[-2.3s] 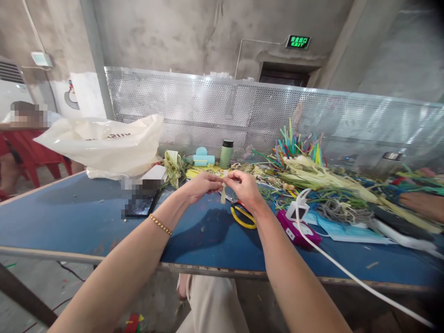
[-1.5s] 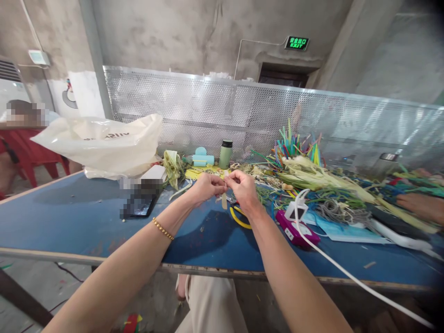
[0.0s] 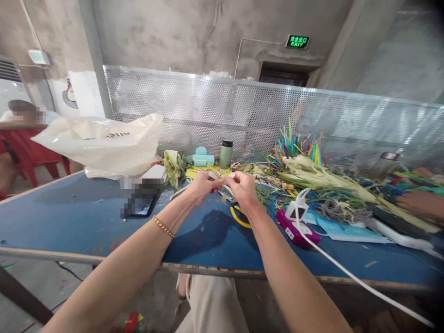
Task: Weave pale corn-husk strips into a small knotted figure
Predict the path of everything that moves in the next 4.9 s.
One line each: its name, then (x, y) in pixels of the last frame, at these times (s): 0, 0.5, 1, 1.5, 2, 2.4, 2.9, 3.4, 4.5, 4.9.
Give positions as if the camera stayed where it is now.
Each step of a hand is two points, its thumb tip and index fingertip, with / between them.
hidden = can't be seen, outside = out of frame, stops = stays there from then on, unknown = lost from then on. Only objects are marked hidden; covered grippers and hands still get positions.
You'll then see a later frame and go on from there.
knotted corn-husk figure: (224, 182) (222, 177) (220, 178) (220, 174) (218, 174) (215, 174) (221, 174) (220, 175) (225, 174) (226, 175)
left hand: (230, 181)/(222, 184) (223, 177)/(222, 178) (225, 177)/(226, 179) (225, 178)/(225, 178) (224, 175)/(222, 174) (221, 174)/(222, 173) (223, 181)/(225, 184) (225, 178)/(221, 187) (230, 178)/(229, 181) (230, 175)/(226, 185)
right hand: (225, 176)/(227, 183) (222, 176)/(222, 181) (228, 172)/(233, 174) (221, 181)/(225, 191) (221, 181)/(227, 190) (219, 178)/(225, 189) (224, 181)/(223, 183) (223, 181)/(220, 182) (227, 172)/(230, 176) (228, 173)/(230, 177)

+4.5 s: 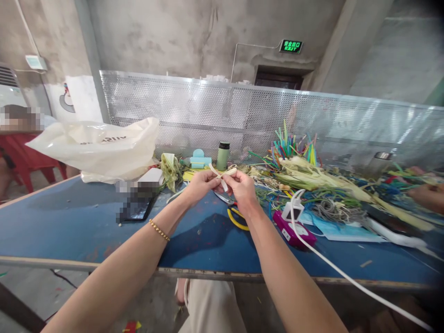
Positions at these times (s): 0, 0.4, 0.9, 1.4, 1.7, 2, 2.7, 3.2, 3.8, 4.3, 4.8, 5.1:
knotted corn-husk figure: (221, 177) (222, 177) (223, 179) (222, 177) (221, 178) (221, 178) (216, 182) (218, 188) (220, 190) (221, 192) (218, 187) (218, 191)
left hand: (226, 181)/(225, 183) (226, 177)/(222, 188) (226, 180)/(222, 191) (225, 179)/(225, 184) (225, 178)/(223, 183) (224, 180)/(222, 187) (222, 184)/(221, 186) (222, 192)/(228, 186) (227, 189)/(221, 192) (229, 188)/(221, 193) (226, 181)/(223, 187) (227, 187)/(221, 191)

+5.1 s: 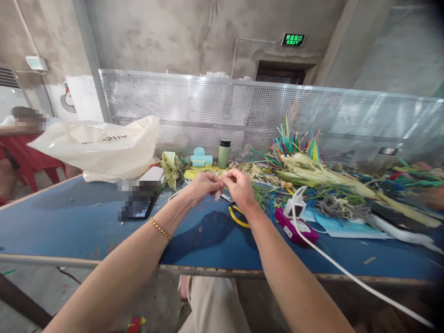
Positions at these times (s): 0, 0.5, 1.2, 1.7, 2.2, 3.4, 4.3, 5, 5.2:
knotted corn-husk figure: (219, 189) (221, 189) (216, 174) (216, 173) (217, 176) (217, 178) (218, 180) (216, 173) (216, 173)
left hand: (229, 185)/(222, 189) (229, 184)/(221, 191) (222, 177)/(220, 180) (217, 174)/(218, 176) (224, 185)/(225, 181) (222, 178)/(220, 181) (224, 180)/(223, 186) (218, 181)/(217, 185) (217, 180)/(214, 188)
right hand: (222, 176)/(226, 183) (222, 174)/(225, 182) (220, 174)/(220, 183) (228, 167)/(222, 177) (219, 175)/(221, 182) (230, 168)/(228, 172) (224, 174)/(218, 177) (217, 177)/(219, 178) (215, 179)/(217, 178)

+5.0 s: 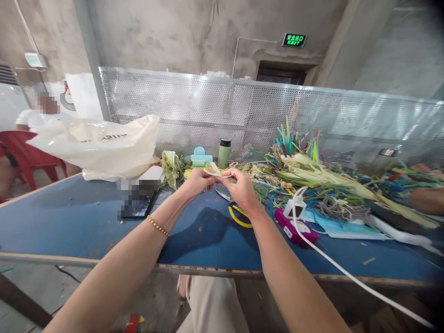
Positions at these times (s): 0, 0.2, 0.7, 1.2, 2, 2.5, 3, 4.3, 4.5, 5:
knotted corn-husk figure: (216, 172) (216, 172) (224, 175) (222, 174) (241, 167) (221, 180) (213, 174) (219, 178) stops
left hand: (218, 180)/(217, 185) (217, 180)/(214, 187) (223, 182)/(221, 186) (225, 177)/(223, 185) (214, 192)/(215, 193) (225, 185)/(223, 186) (219, 180)/(219, 179) (222, 181)/(221, 183) stops
right hand: (218, 176)/(219, 178) (216, 178)/(217, 178) (222, 170)/(227, 180) (220, 171)/(227, 183) (236, 164)/(238, 173) (223, 169)/(223, 181) (218, 178)/(219, 175) (221, 176)/(222, 180) (220, 174)/(223, 183) (221, 172)/(227, 180)

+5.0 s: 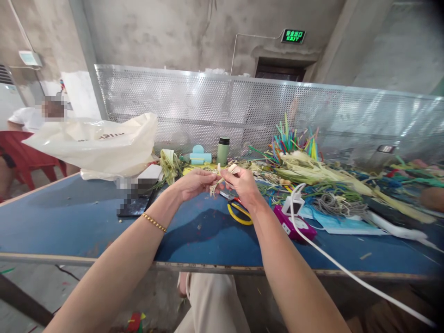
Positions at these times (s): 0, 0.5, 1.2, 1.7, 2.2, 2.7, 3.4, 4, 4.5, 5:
left hand: (223, 178)/(224, 183) (226, 184)/(225, 186) (219, 173)/(217, 177) (221, 176)/(217, 182) (222, 182)/(220, 186) (221, 178)/(217, 185) (221, 175)/(219, 179) (224, 182)/(220, 184) (223, 173)/(218, 178) (226, 177)/(222, 186)

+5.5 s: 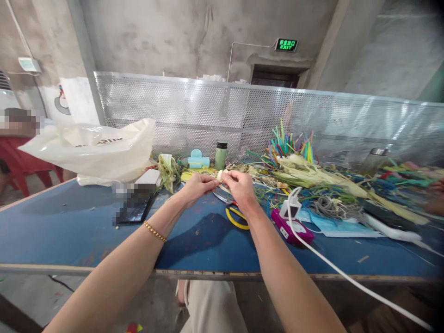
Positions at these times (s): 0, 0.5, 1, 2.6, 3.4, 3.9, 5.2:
knotted corn-husk figure: (219, 179) (222, 179) (219, 181) (213, 202) stops
pale corn-husk piece: hidden hidden hidden hidden (198, 167) (204, 166) (207, 172)
left hand: (223, 182)/(216, 192) (224, 183)/(221, 189) (221, 181)/(217, 191) (186, 182)/(186, 181) (200, 170)/(193, 170) (184, 177)/(182, 182) (206, 175)/(201, 178)
right hand: (222, 173)/(223, 183) (219, 175)/(223, 183) (223, 172)/(223, 174) (224, 166)/(221, 166) (205, 170)/(204, 174) (204, 170)/(205, 171) (210, 164)/(213, 171)

